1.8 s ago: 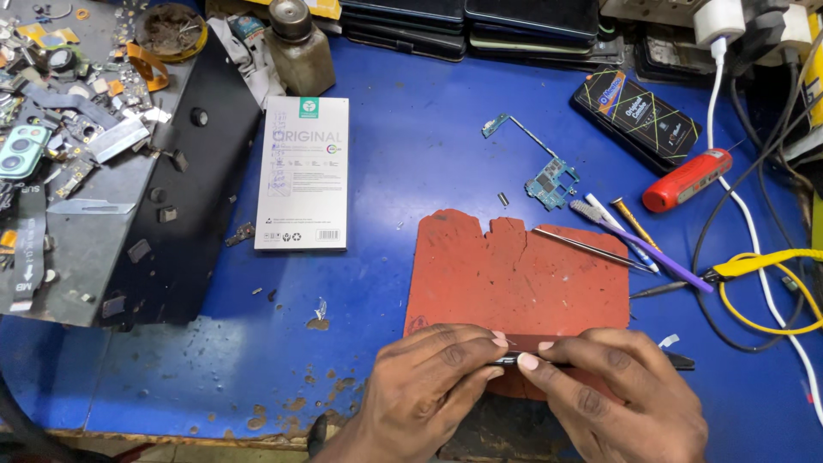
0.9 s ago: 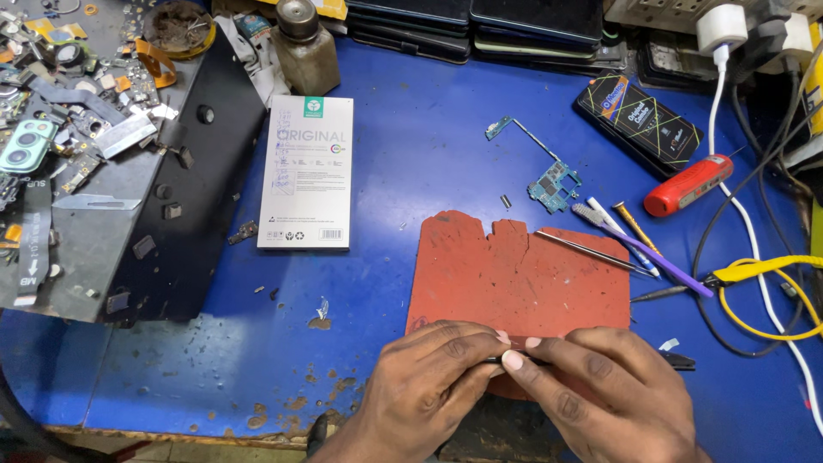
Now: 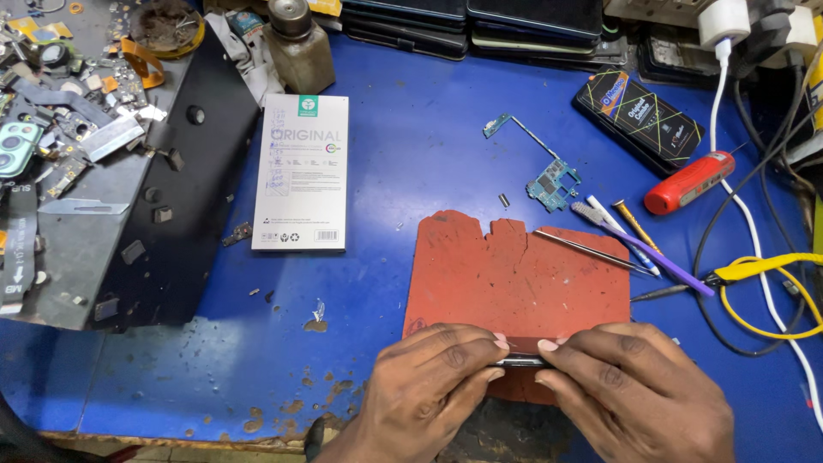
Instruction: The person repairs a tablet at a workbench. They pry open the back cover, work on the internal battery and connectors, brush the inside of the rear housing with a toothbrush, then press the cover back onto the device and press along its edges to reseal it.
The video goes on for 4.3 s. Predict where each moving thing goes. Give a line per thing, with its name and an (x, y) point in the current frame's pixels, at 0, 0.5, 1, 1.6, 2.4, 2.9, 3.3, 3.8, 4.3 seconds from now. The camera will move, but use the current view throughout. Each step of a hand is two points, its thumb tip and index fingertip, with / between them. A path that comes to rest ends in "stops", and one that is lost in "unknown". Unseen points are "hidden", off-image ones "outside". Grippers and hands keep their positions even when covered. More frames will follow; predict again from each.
black Lenovo tablet: (538, 360) (535, 359) (535, 363) (527, 364) (518, 362) (521, 371) (559, 357) (572, 365) (569, 366)
left hand: (494, 372)/(495, 347) (490, 370)/(495, 346) (505, 375)/(502, 348) (504, 372)/(505, 351) (504, 371)/(501, 350) (504, 380)/(505, 356) (504, 367)/(502, 343) (509, 375)/(512, 353) (503, 374)/(506, 355)
right hand: (540, 372)/(549, 342) (544, 370)/(549, 343) (543, 374)/(552, 346) (546, 374)/(545, 351) (526, 371)/(543, 351) (528, 377)/(536, 357) outside/(800, 316) (692, 297)/(690, 280) (686, 340)/(695, 329)

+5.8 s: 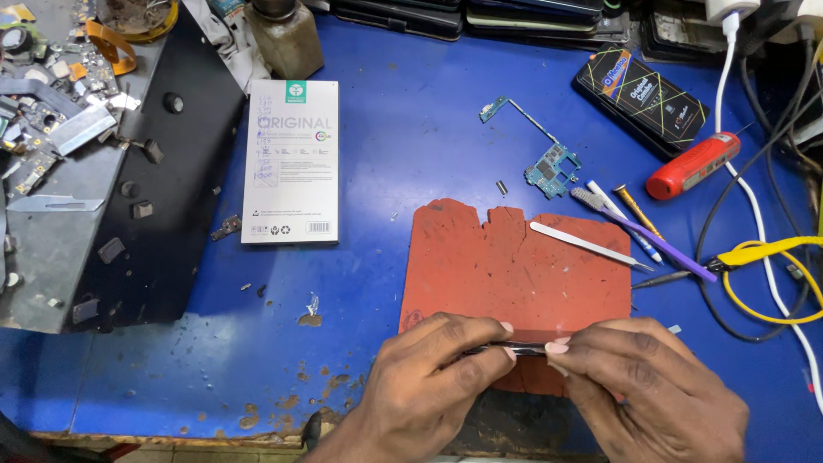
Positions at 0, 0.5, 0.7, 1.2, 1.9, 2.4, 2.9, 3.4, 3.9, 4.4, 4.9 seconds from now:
black Lenovo tablet: (538, 347) (536, 348) (535, 348) (543, 347) (539, 345) (525, 344) (505, 343) (496, 344) (497, 346) (496, 346) (480, 345)
small metal pry blade: hidden (530, 354) (529, 354) (531, 357) (557, 356) (543, 344) (529, 333) (514, 321) (513, 325) (512, 323) (492, 321)
left hand: (498, 365)/(505, 351) (495, 363)/(501, 349) (495, 364)/(501, 350) (495, 362)/(501, 351) (499, 355)/(495, 324) (492, 351)/(478, 310) (471, 343)/(483, 299) (475, 346)/(478, 302) (479, 339)/(475, 342) (471, 357)/(469, 336) (468, 352)/(465, 340)
right hand: (558, 362)/(563, 343) (550, 362)/(552, 352) (553, 362)/(554, 352) (534, 382)/(545, 364) (565, 354)/(581, 352) (536, 361)/(543, 347) (502, 359)/(513, 336) (505, 357)/(509, 325) (504, 354)/(513, 331) (504, 354)/(513, 331) (487, 354)/(492, 328)

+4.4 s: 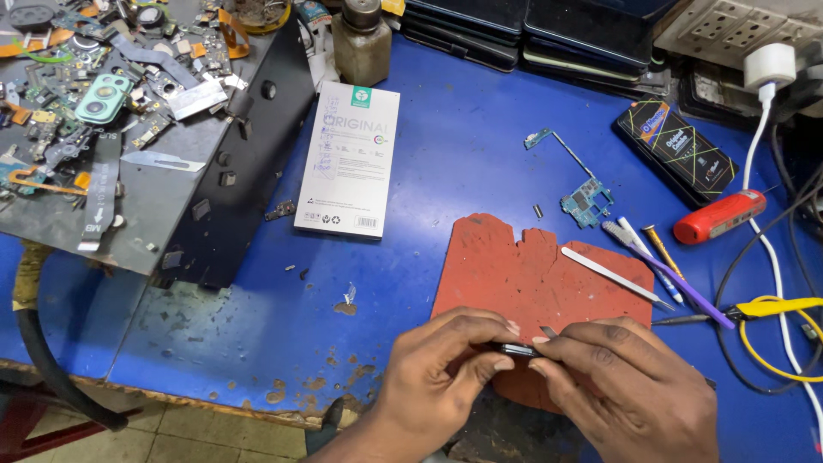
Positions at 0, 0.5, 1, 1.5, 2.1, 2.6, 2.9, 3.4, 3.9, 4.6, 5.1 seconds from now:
black Lenovo tablet: (530, 351) (515, 349) (515, 354) (554, 361) (560, 366) (573, 364) (559, 363) (556, 365) (557, 363) (568, 362) (567, 359)
small metal pry blade: (548, 332) (530, 327) (530, 333) (572, 340) (573, 343) (567, 352) (563, 358) (556, 369) (555, 367) (554, 368) hidden
left hand: (505, 359)/(505, 339) (501, 355)/(500, 343) (500, 361)/(500, 348) (505, 364)/(506, 344) (539, 375)/(545, 348) (538, 375)/(542, 348) (540, 375)/(544, 347) (535, 377)/(540, 349) (535, 375)/(539, 347) (530, 374)/(539, 345) (526, 371)/(539, 344)
right hand: (536, 360)/(548, 339) (521, 358)/(530, 333) (525, 367)/(533, 342) (564, 377)/(575, 349) (571, 382)/(576, 349) (607, 368)/(619, 343) (591, 376)/(588, 353) (588, 376)/(584, 359) (590, 374)/(584, 356) (586, 374)/(582, 360) (570, 367)/(569, 353)

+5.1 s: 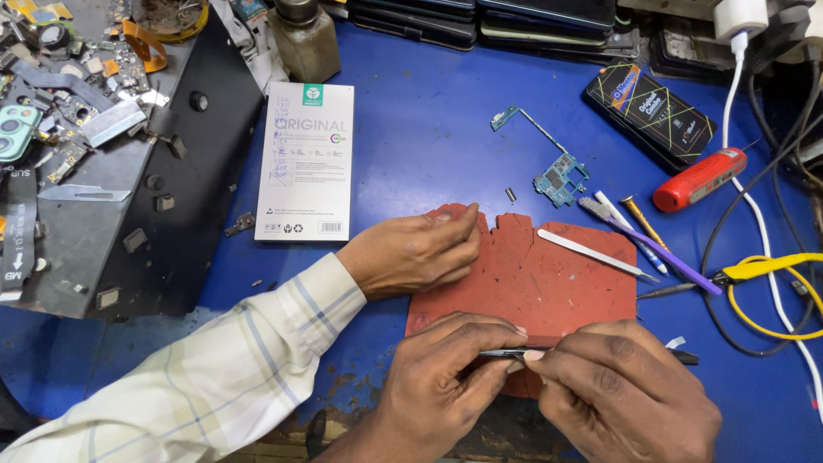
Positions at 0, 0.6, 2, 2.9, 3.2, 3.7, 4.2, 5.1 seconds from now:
black Lenovo tablet: (545, 351) (544, 350) (556, 349) (583, 366) (568, 369) (546, 359) (551, 355) (575, 337)
small metal pry blade: hidden hidden hidden hidden (562, 374) (539, 365) (537, 365) hidden
left hand: (506, 366)/(515, 337) (505, 364)/(514, 334) (516, 362)/(515, 335) (527, 374)/(526, 343) (520, 377)/(520, 369) (513, 372)/(511, 362) (512, 367)/(511, 355) (512, 349)/(518, 334)
right hand: (549, 358)/(544, 346) (547, 354)/(544, 342) (653, 346)/(661, 332) (688, 379)/(702, 368) (580, 380)/(591, 371) (562, 376)/(571, 358) (546, 379)/(561, 360) (688, 350)/(697, 343)

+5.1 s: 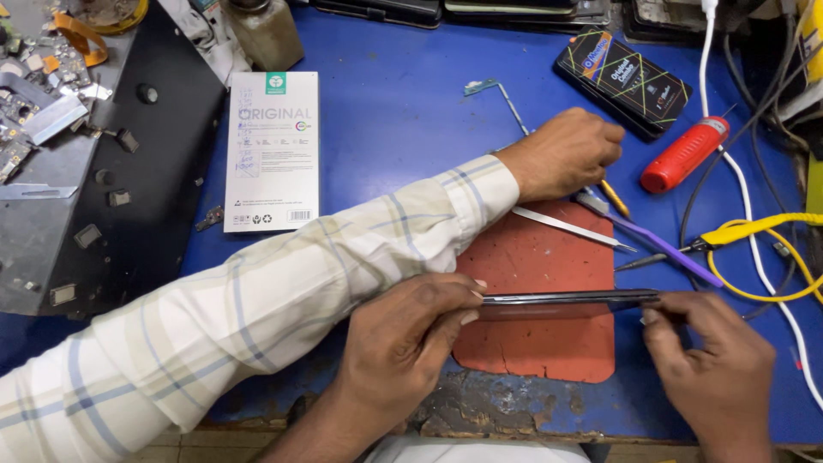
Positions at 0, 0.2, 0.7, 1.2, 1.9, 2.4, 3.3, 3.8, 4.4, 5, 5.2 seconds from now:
black Lenovo tablet: (538, 302) (542, 306) (540, 306) (540, 305) (540, 305) (541, 306) (526, 275) (483, 267) stops
left hand: (465, 314)/(467, 298) (471, 316)/(473, 301) (474, 313)/(474, 290) (471, 309)/(475, 282) (466, 308)/(473, 279) (468, 310)/(465, 285) (493, 257)/(475, 190) (473, 208)/(473, 180) (476, 210)/(476, 187) stops
right hand: (657, 310)/(664, 303) (656, 310)/(668, 299) (581, 322)/(616, 260) (583, 323)/(618, 257) (582, 323)/(618, 256) (584, 324)/(617, 264) (568, 297)/(574, 262) (517, 283)/(534, 195) (515, 283)/(523, 206) (513, 284)/(523, 201) (514, 287)/(519, 214)

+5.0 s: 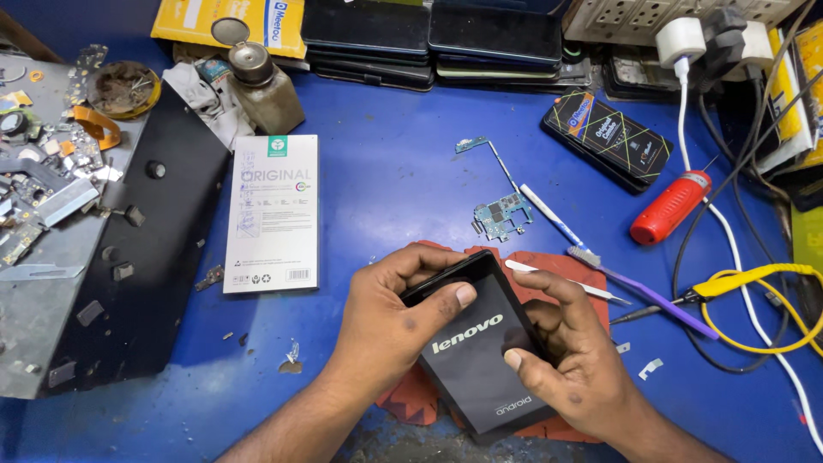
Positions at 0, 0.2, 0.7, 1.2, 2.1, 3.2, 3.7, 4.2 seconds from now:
black Lenovo tablet: (481, 347) (481, 350) (480, 355) (492, 327) (512, 333) (525, 372) (547, 393) (562, 408)
left hand: (468, 293)/(470, 266) (466, 295)/(468, 269) (467, 297)/(468, 274) (456, 285)/(470, 254) (495, 365)/(507, 317) (513, 402)/(502, 378) (563, 425)/(557, 398) (619, 436)/(606, 405)
right hand: (512, 360)/(518, 274) (513, 364)/(515, 287) (511, 367)/(511, 293) (526, 343)/(541, 271) (547, 350)/(559, 312) (555, 361)/(542, 328) (539, 384)/(540, 335) (621, 416)/(643, 398)

